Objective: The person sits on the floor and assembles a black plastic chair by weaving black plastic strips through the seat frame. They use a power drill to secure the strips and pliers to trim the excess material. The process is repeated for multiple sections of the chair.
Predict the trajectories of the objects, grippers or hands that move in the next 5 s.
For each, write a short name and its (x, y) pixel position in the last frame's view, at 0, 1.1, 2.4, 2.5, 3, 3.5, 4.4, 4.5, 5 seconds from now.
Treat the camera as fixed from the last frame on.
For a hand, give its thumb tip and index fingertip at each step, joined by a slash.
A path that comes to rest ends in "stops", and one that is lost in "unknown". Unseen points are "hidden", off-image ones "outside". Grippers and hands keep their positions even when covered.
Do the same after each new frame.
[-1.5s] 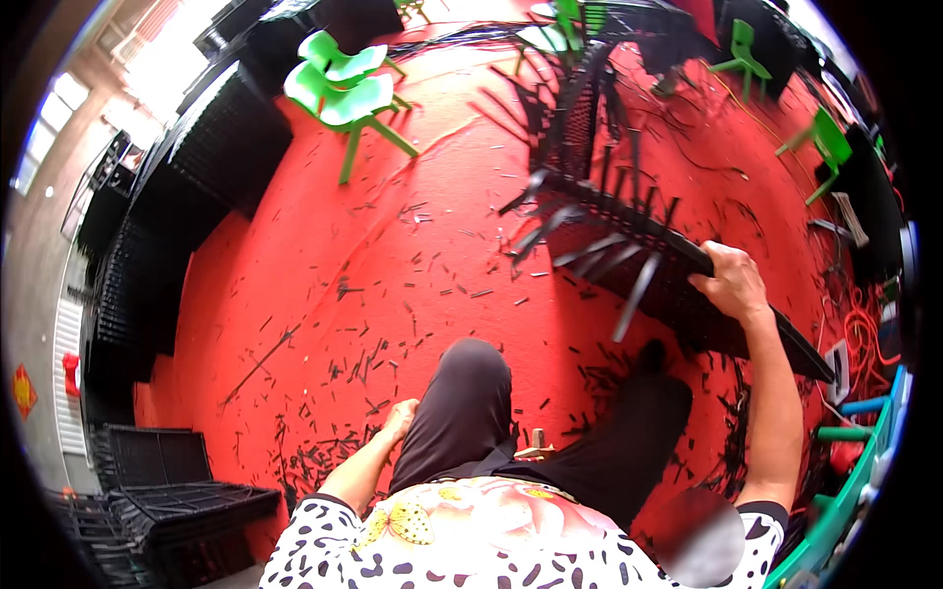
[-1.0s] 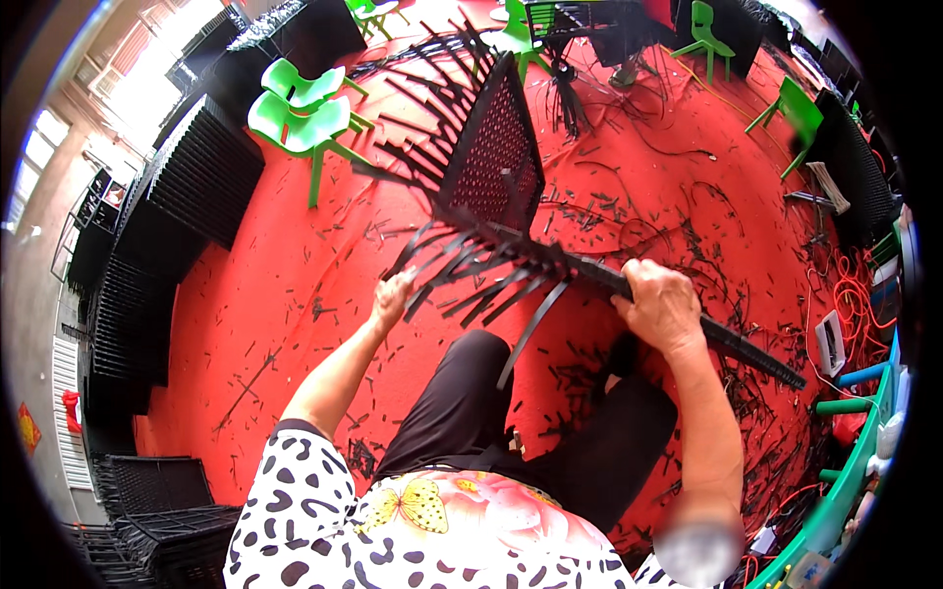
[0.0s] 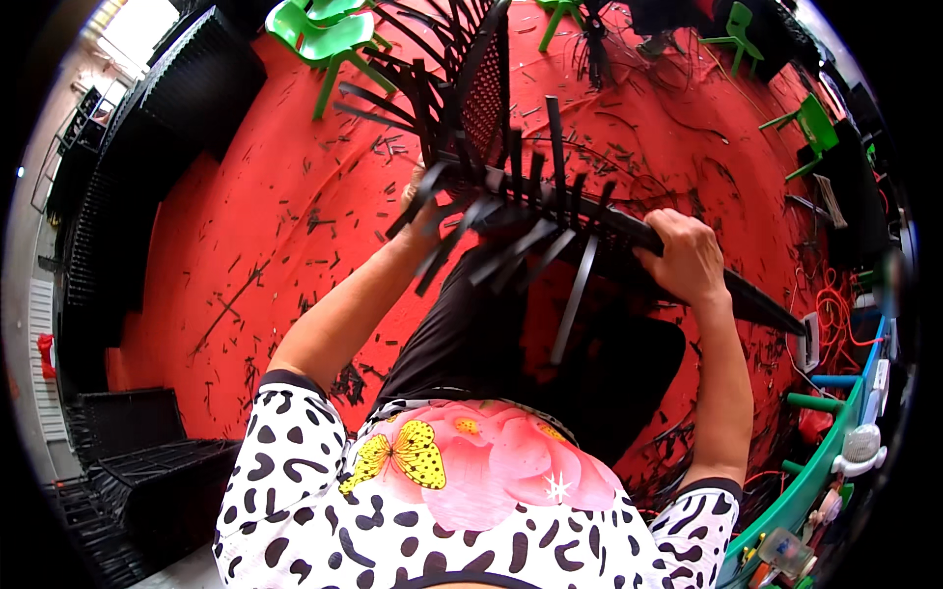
black woven chair frame with loose strips: (516, 199) (553, 202) (509, 265) (510, 270) (515, 266) (521, 256) (533, 237) (531, 234) (521, 221)
left hand: (476, 196)/(471, 187) (606, 294)/(611, 280) (576, 314)/(573, 303) (574, 332)/(576, 316) (578, 325)/(585, 304) (578, 319)/(585, 299) (577, 301)/(606, 286) (572, 292)/(603, 279) (578, 271)/(604, 254)
right hand: (640, 252)/(656, 233) (627, 195)/(637, 204) (588, 357)/(585, 364) (590, 365)/(593, 374) (602, 358)/(597, 365) (615, 246)/(624, 268) (578, 257)/(589, 258) (579, 248)/(595, 251) (604, 232)/(583, 205)

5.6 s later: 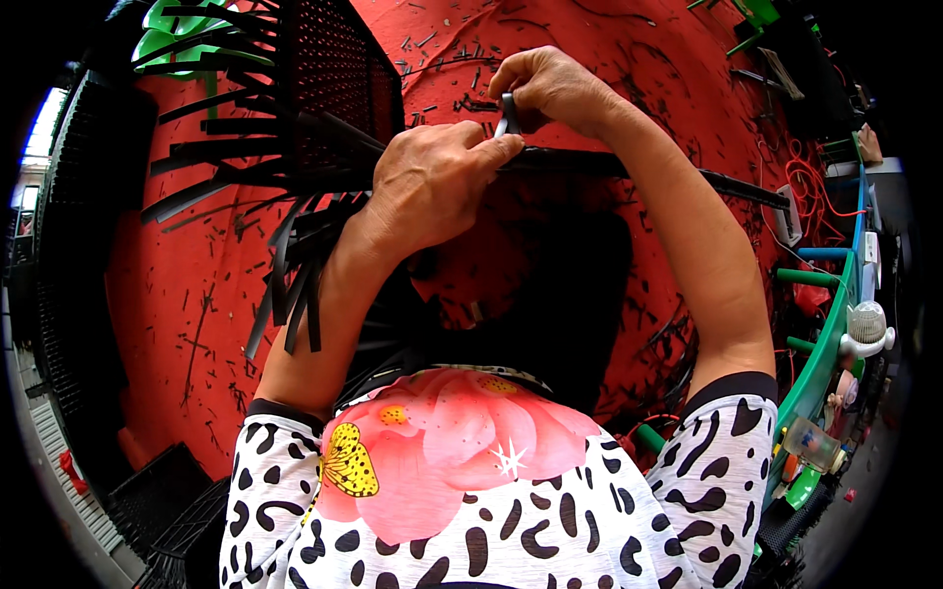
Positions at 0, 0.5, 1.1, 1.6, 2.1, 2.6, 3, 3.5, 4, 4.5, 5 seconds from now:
black woven chair frame with loose strips: (376, 147) (372, 145) (370, 147) (371, 148) (370, 151) (363, 140) (363, 132) (365, 151) (365, 166) (376, 159) (380, 166)
left hand: (482, 172)/(513, 141) (480, 177)/(514, 148) (482, 181)/(515, 152) (484, 181)/(517, 155) (485, 186)/(519, 154) (487, 165)/(507, 138) (490, 159)/(510, 126) (487, 176)/(495, 149) (501, 194)/(490, 172) (517, 189)/(509, 165) (514, 165)/(512, 151)
right hand: (505, 104)/(490, 100) (500, 134)/(493, 125) (506, 140)/(500, 137) (499, 141)/(493, 137) (518, 165)/(497, 164) (517, 177)/(518, 142) (517, 191)/(531, 187) (513, 252)/(532, 249) (491, 79)/(508, 83) (489, 98)/(500, 93) (502, 96)/(516, 87)

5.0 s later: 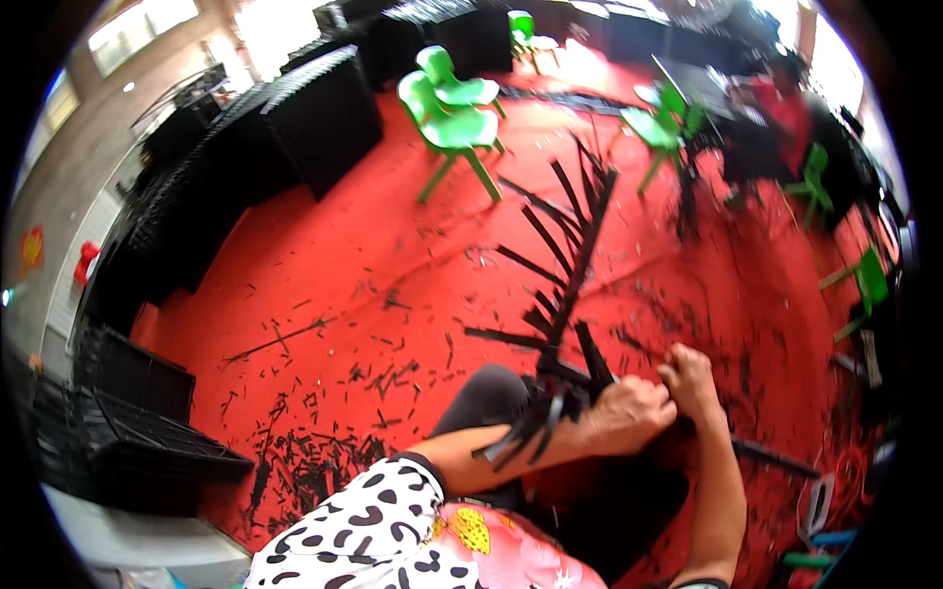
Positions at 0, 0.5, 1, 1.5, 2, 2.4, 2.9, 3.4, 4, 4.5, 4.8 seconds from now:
black woven chair frame with loose strips: (575, 375) (594, 365) (613, 351) (615, 349) (615, 339) (603, 326) (677, 379) (666, 376) (659, 380) (660, 392) (667, 399)
gray pneumatic staple gun: hidden hidden hidden hidden hidden hidden outside hidden hidden outside (743, 501)
left hand: (652, 421)/(655, 413) (664, 404)/(662, 397) (673, 387)/(671, 372) (676, 380)/(673, 369) (675, 371)/(673, 362) (676, 355)/(676, 350) (669, 338)/(677, 324) (647, 299)/(653, 289) (671, 363)/(679, 346) (670, 378)/(680, 361) (665, 384)/(677, 366)
right hand: (663, 366)/(674, 364) (743, 391)/(748, 389) (747, 370)/(753, 368) (749, 368)/(755, 367) (750, 360)/(757, 358) (754, 349)/(759, 349) (710, 426)/(728, 415) unknown

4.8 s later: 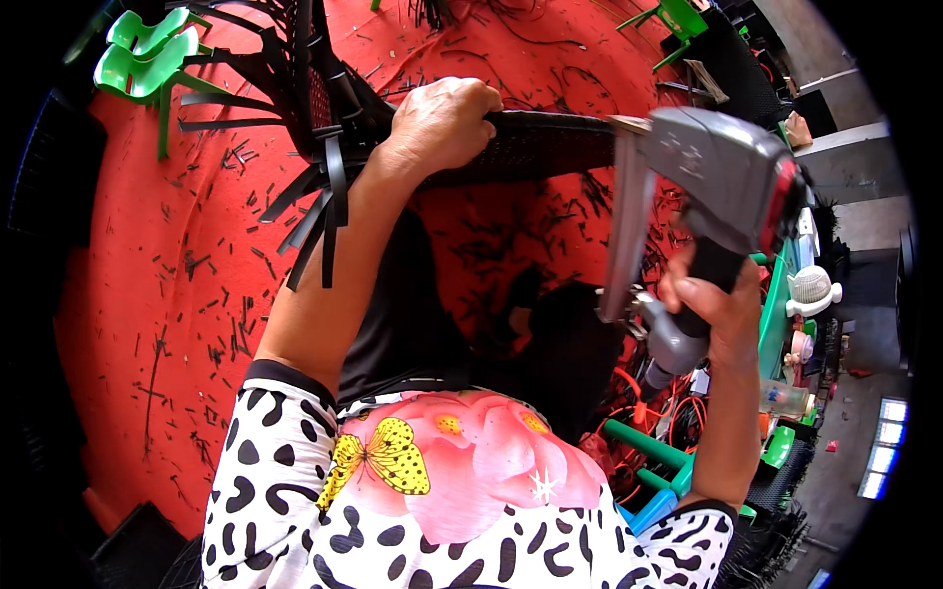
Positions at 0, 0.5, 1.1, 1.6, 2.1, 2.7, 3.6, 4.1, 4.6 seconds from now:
black woven chair frame with loose strips: (501, 147) (389, 131) (391, 132) (393, 127) (498, 145) (430, 153) (477, 125) (486, 135) (482, 134)
gray pneumatic staple gun: (707, 206) (553, 142) (546, 139) (592, 146) (760, 423) (723, 460) (680, 495) stops
left hand: (488, 132)/(492, 108) (492, 132)/(496, 117) (490, 131)/(493, 118) (485, 134)/(490, 118) (480, 139)/(485, 117) (469, 115)/(449, 89) (396, 9)/outside (403, 24)/(414, 9) (446, 46)/outside
right hand: (680, 282)/(682, 261) (605, 246)/(604, 236) (599, 234)/(598, 236) (622, 230)/(621, 220) (748, 434)/(754, 426) (686, 443)/(696, 444) (627, 584)/(629, 588) (618, 578)/(632, 579) (683, 566)/(691, 570)

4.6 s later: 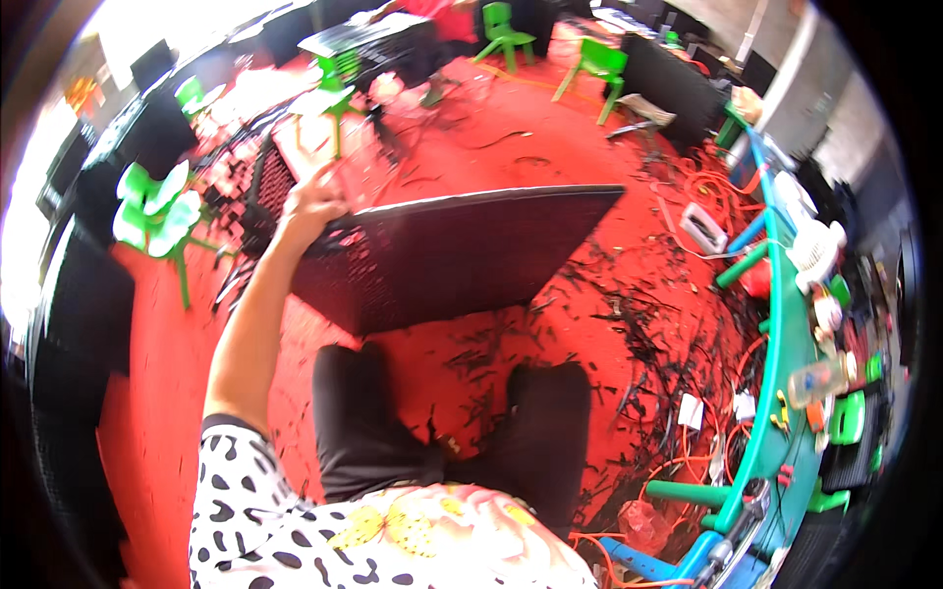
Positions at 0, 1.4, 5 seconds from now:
black woven chair frame with loose strips: (398, 265) (346, 252) (410, 241)
yellow-handled cutting pliers: hidden (403, 209) (494, 134)
left hand: (344, 206)/(335, 166) (353, 207)/(355, 202) (446, 308)/(439, 305)
right hand: outside (410, 220)/(404, 185) (489, 133)/(488, 122)

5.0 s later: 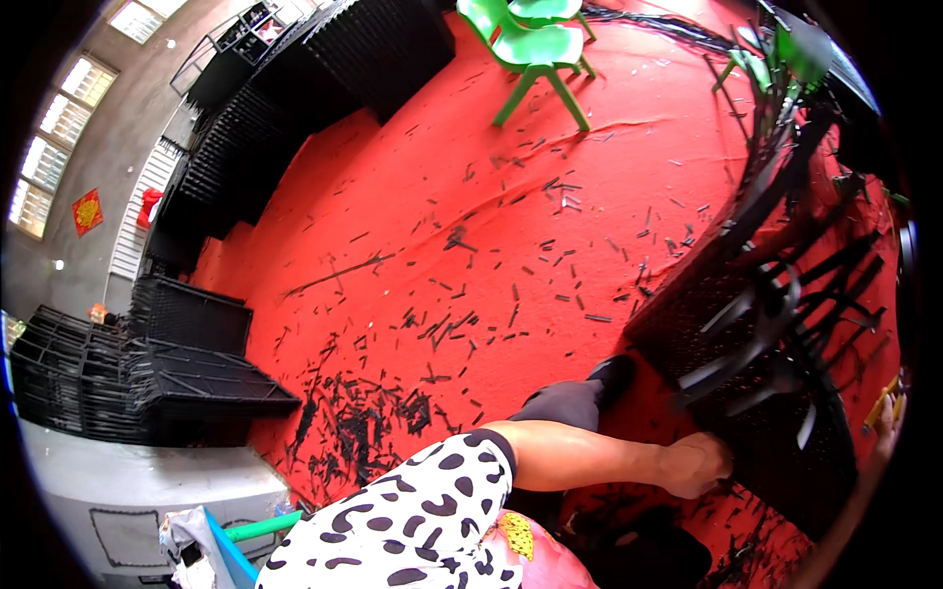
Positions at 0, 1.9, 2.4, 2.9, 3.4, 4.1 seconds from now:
left hand: (710, 489)/(711, 478) (703, 490)/(710, 480) (701, 488)/(703, 480) (702, 490)/(702, 484) (694, 494)/(696, 480) (694, 499)/(696, 485)

